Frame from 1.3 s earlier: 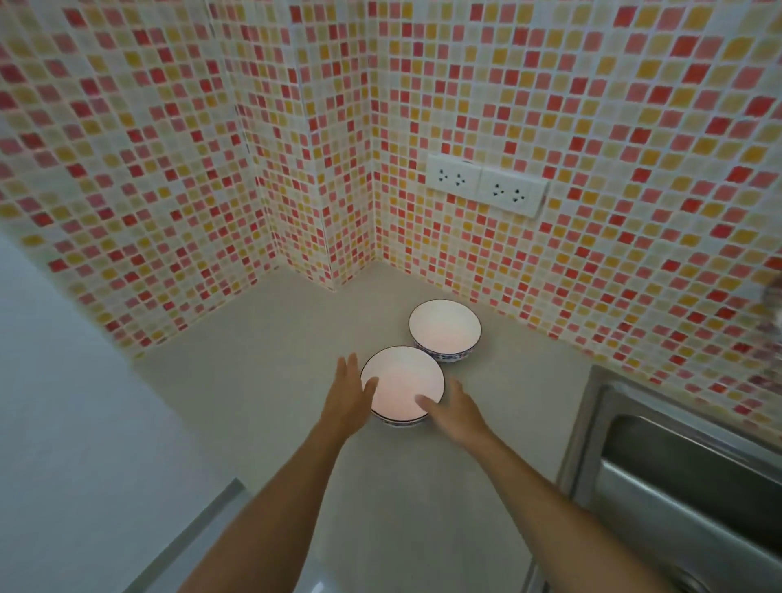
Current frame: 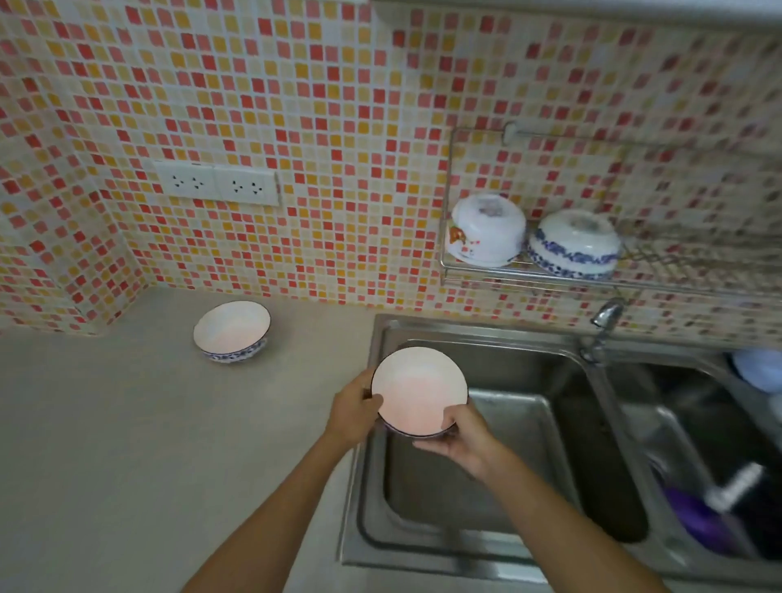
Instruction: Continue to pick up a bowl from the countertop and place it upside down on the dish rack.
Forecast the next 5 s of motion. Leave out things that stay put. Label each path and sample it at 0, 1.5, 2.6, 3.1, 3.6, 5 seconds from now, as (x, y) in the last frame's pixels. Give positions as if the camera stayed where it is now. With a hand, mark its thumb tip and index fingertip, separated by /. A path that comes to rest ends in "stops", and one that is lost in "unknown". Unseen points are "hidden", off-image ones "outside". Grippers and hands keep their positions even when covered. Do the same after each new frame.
white bowl with dark blue patterned band: (419, 391) (525, 453) (556, 340) (574, 215) (547, 180) (488, 223)
left hand: (377, 404)/(388, 376) (461, 506)/(439, 468) (469, 292)/(461, 253) (470, 278)/(458, 241) (472, 280)/(460, 241) (497, 250)/(483, 212)
right hand: (441, 424)/(437, 393) (532, 489)/(551, 446) (591, 366)/(585, 341) (614, 233)/(611, 227) (537, 193)/(574, 151) (547, 241)/(577, 210)

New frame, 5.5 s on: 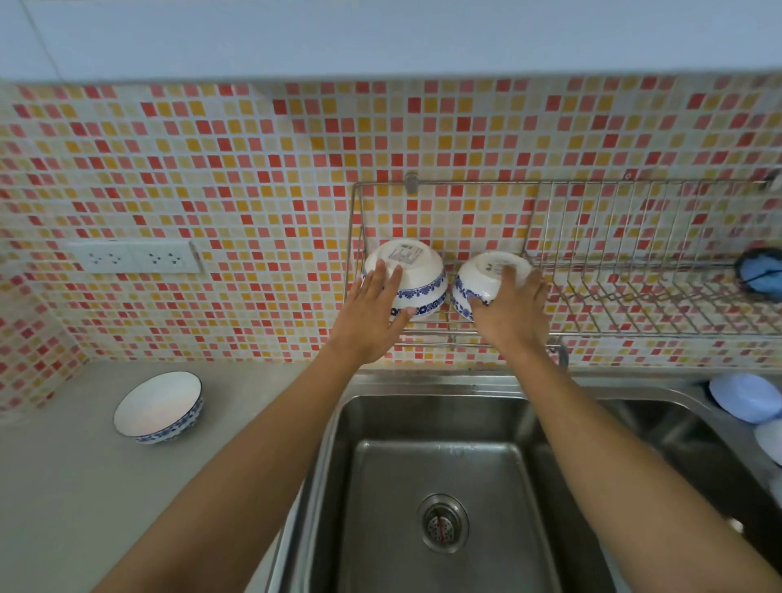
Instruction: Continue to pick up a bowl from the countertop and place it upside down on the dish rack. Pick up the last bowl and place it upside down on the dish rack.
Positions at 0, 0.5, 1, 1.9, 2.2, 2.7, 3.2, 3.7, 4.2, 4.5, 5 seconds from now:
white bowl with blue floral pattern: (159, 407) (159, 407) (159, 407) (221, 443) (317, 474) (460, 544) (488, 554) (475, 551) (450, 553) (445, 554) (488, 470)
left hand: (411, 305)/(397, 262) (204, 366)/(180, 336) (92, 425)/(69, 421) (167, 458)/(185, 440) (262, 482)/(278, 459) (386, 570)/(371, 538) outside/(366, 560) outside/(364, 559) outside/(364, 560) outside/(366, 557) (413, 484)/(398, 440)
right hand: (473, 297)/(511, 265) (305, 357)/(301, 325) (163, 407)/(206, 394) (235, 469)/(254, 443) (335, 514)/(339, 470) (478, 581)/(482, 545) (484, 592)/(509, 557) outside/(500, 553) outside/(479, 546) outside/(473, 542) (504, 490)/(518, 471)

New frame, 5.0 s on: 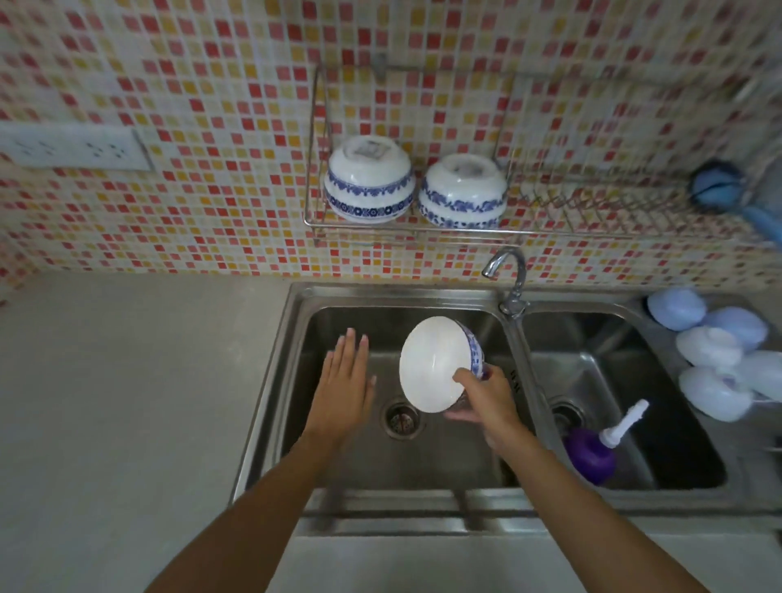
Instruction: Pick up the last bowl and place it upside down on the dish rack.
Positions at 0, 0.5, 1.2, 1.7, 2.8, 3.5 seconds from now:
white bowl with blue floral pattern: (441, 363) (513, 271) (538, 125) (468, 165) (459, 180) (463, 181)
left hand: (372, 373)/(360, 338) (414, 238)/(401, 200) (411, 244)/(399, 200) (411, 246)/(399, 203) (411, 216)/(394, 183) (384, 200)/(363, 158)
right hand: (453, 377)/(467, 364) (547, 289)/(534, 273) (513, 156)/(561, 123) (468, 207)/(489, 137) (447, 198)/(486, 155) (450, 202)/(488, 165)

